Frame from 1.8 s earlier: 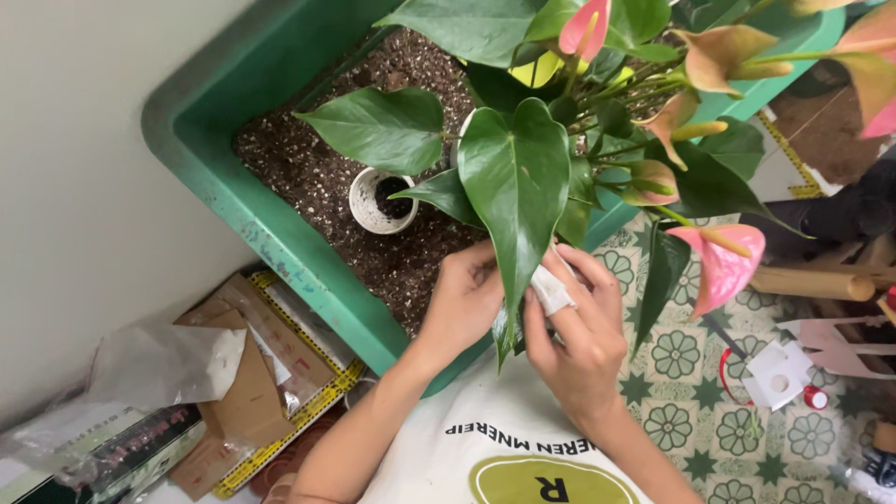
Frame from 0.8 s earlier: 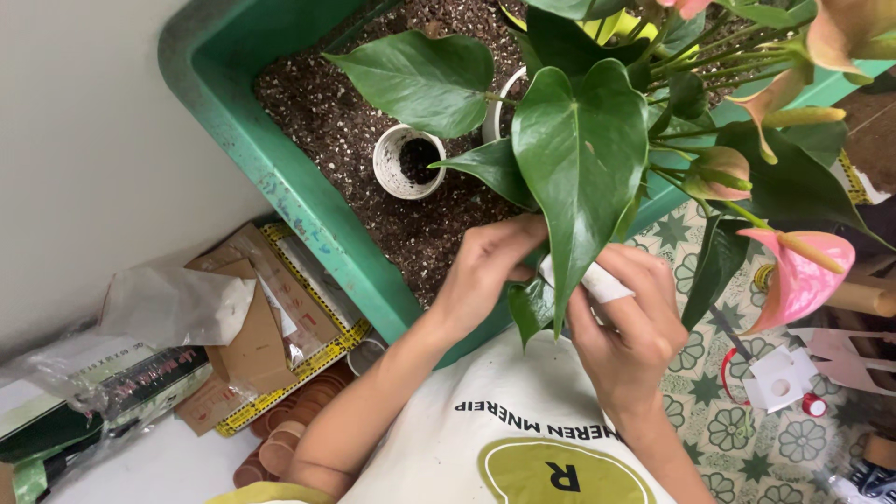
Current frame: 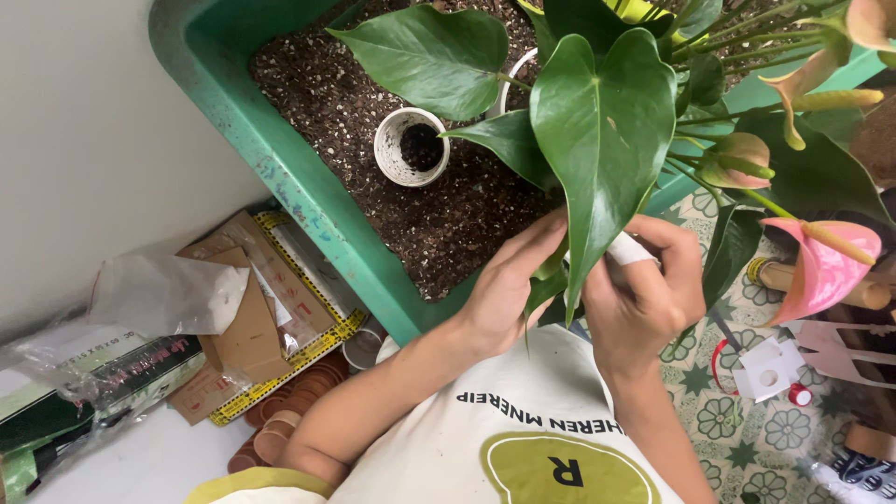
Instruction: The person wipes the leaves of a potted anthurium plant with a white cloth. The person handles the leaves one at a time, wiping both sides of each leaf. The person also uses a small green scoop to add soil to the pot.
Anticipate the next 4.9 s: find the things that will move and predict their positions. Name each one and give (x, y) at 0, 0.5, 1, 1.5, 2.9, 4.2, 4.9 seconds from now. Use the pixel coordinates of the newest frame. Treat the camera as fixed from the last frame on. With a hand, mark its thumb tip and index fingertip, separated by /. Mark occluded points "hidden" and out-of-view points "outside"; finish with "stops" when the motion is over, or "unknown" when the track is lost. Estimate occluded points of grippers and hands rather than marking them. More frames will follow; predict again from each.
white cloth: (626, 252) (589, 268) (607, 246) (559, 318) (633, 247) outside outside
left hand: (554, 228)/(587, 204) (551, 225)/(586, 197) (533, 224)/(566, 208) (542, 211)/(604, 186) (533, 194)/(616, 177) (478, 93)/(477, 108) (436, 99)/(462, 83)
right hand: (595, 234)/(610, 231) (579, 242)/(593, 239) (581, 243)/(592, 236) (556, 317)/(562, 300) (623, 279)/(631, 241) outside (854, 288)/outside

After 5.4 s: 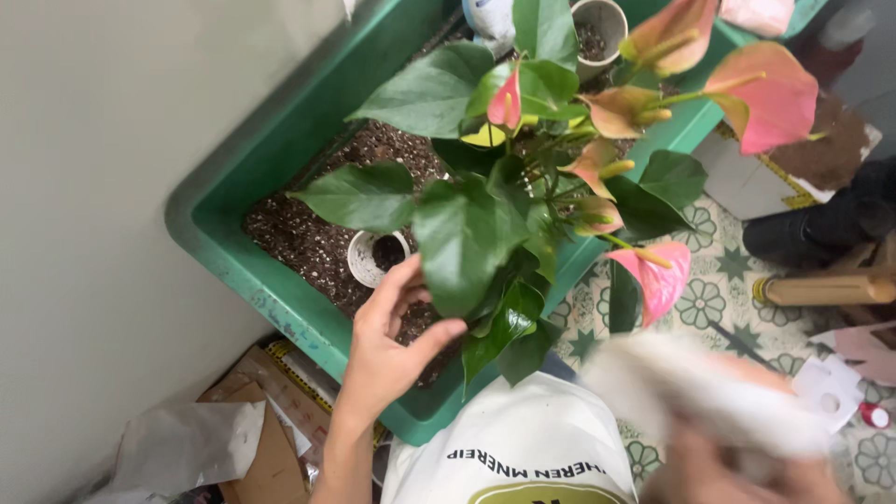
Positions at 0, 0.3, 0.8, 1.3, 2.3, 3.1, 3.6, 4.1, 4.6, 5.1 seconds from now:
white cloth: (693, 389) (561, 317) (569, 336) (547, 279) (560, 275) (560, 276) (558, 296) (577, 291) (564, 273) (554, 275)
left hand: (467, 339)/(430, 257) (461, 319)/(465, 298) (460, 305)/(482, 252) (462, 289)/(485, 275) (488, 287)/(509, 255) (476, 290)/(499, 280) (475, 288)/(501, 273) (481, 287)/(509, 263) (467, 294)/(490, 282) (464, 290)/(487, 282)
right hand: (618, 406)/(629, 380) (552, 336)/(565, 312) (569, 344)/(578, 322) (552, 308)/(553, 266) (565, 314)/(565, 266) (570, 316)/(558, 269) (564, 339)/(555, 290) (583, 324)/(579, 281) (559, 307)/(549, 277) (554, 304)/(544, 262)

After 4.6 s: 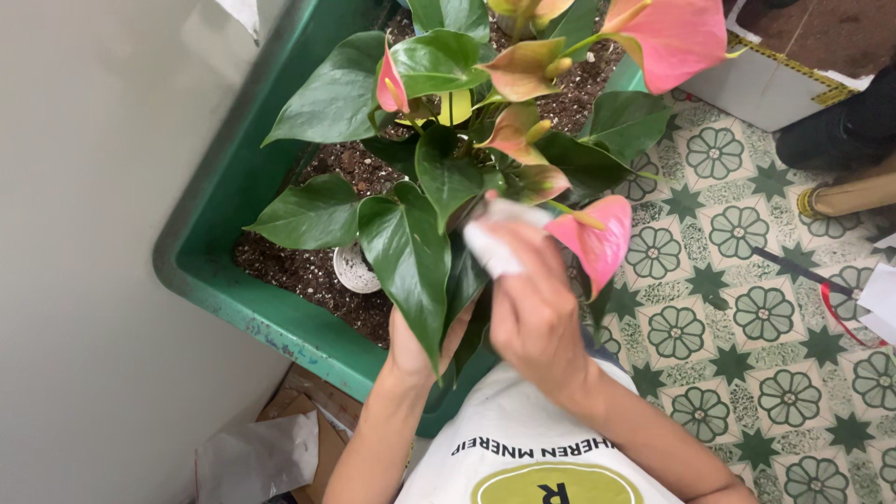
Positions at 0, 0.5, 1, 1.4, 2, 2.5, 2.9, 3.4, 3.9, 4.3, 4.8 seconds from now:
white cloth: (501, 235) (487, 240) (500, 219) (463, 293) (494, 255) (435, 306) (555, 346) (368, 228) (329, 245) (336, 196) (325, 205)
left hand: (428, 271)/(452, 255) (426, 267)/(450, 255) (424, 270)/(461, 245) (397, 242)/(458, 210) (401, 242)/(448, 210) (379, 227)/(455, 187) (324, 245)/(396, 209) (362, 254)/(373, 205) (280, 241)/(353, 190) (243, 242)/(350, 185) (252, 215)/(322, 157)
right hand: (504, 272)/(482, 242) (495, 270)/(469, 229) (492, 264)/(478, 214) (461, 340)/(442, 304) (490, 293)/(492, 256) (436, 354)/(414, 331) (591, 378)/(576, 328) (387, 240)/(343, 209) (323, 312)/(313, 234) (327, 265)/(318, 188) (322, 249)/(315, 203)

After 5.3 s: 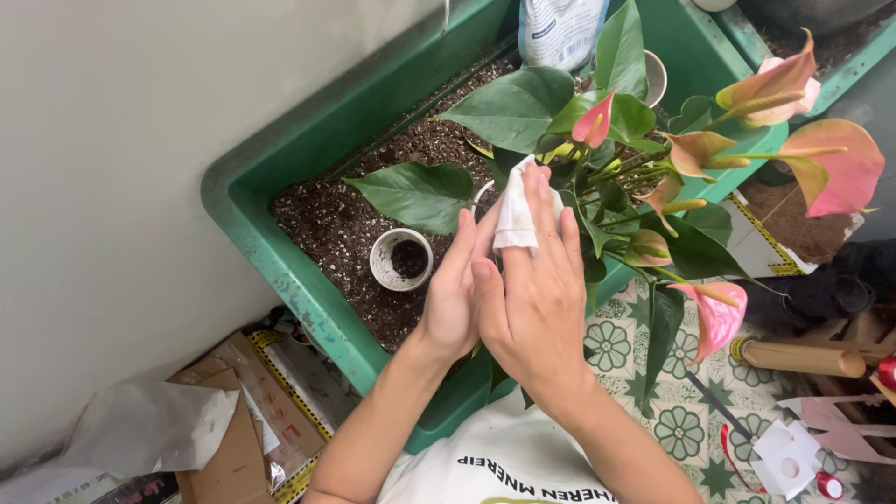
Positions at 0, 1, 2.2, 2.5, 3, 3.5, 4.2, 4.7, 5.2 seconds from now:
white cloth: (522, 207) (524, 252) (492, 375) (649, 461) (749, 473) (742, 403) (651, 317) (635, 278) (614, 259)
left hand: (465, 209)/(530, 177) (388, 200)/(514, 170) (396, 200)/(506, 160) (407, 244)/(475, 212) (534, 298)/(540, 271) (478, 299)/(505, 287) (582, 268)/(568, 246) (570, 267)/(560, 264) (578, 274)/(568, 265)
right hand: (480, 263)/(518, 191) (494, 303)/(517, 242) (487, 397)/(476, 369) (659, 486)/(626, 456) (804, 485)/(764, 461) (760, 405)/(759, 377) (644, 334)/(661, 310) (630, 284)/(632, 252) (619, 267)/(615, 252)

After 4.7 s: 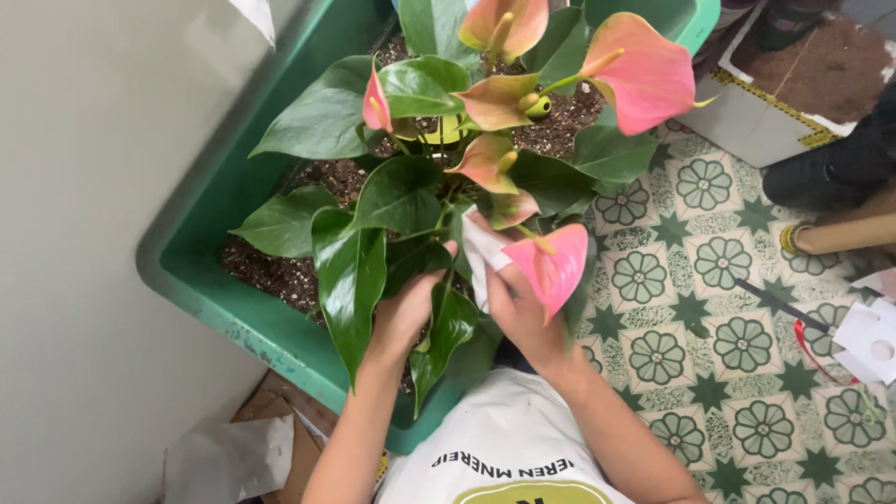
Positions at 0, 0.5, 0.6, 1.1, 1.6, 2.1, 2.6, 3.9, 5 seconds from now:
white cloth: (483, 252) (466, 236) (466, 235) (471, 243) (473, 224) (477, 234) (486, 284) (573, 323) (507, 304)
left hand: (449, 249)/(449, 246) (456, 255)/(452, 247) (457, 256)/(455, 249) (456, 258)/(461, 243) (455, 252)/(458, 239) (445, 260)/(449, 236) (450, 258)/(457, 240) (406, 289)/(418, 269) (489, 297)/(495, 258)
right hand: (483, 260)/(469, 227) (474, 242)/(465, 228) (473, 243)/(463, 234) (478, 251)/(450, 222) (495, 262)/(467, 212) (496, 262)/(463, 216) (511, 300)/(469, 278) (600, 323)/(592, 307) (508, 345)/(492, 334)

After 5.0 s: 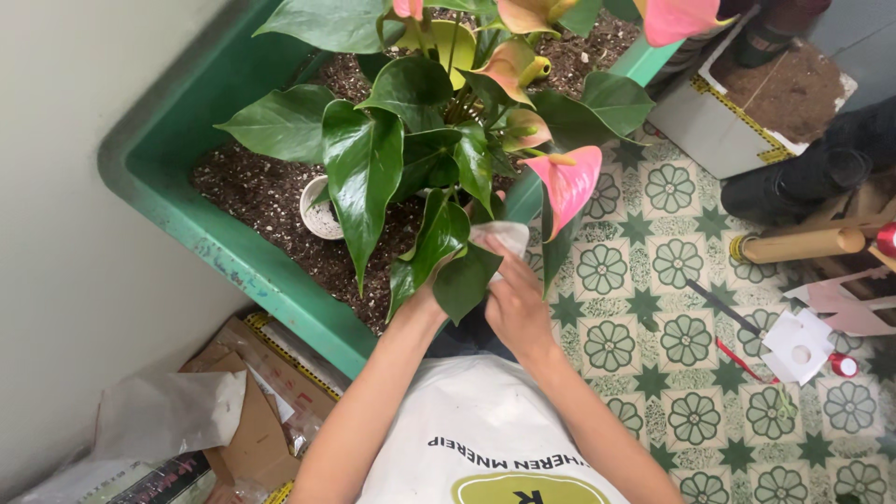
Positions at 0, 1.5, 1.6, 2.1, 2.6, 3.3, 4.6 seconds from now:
white cloth: (501, 241) (638, 290) (630, 288) (511, 252) (507, 236) (495, 220) (510, 303)
potted anthurium plant: (455, 119) (487, 92) (483, 88) (465, 109) stops
left hand: (483, 235)/(492, 200) (461, 154)/(487, 148) (457, 165)/(486, 160) (458, 204)/(497, 173) (453, 203)/(495, 177) (460, 182)/(505, 159) (466, 176)/(504, 152)
right hand: (497, 282)/(483, 269) (695, 286)/(670, 267) (681, 286)/(663, 269) (483, 287)/(480, 255) (464, 289)/(476, 233) (463, 268)/(465, 218) (569, 329)/(514, 298)

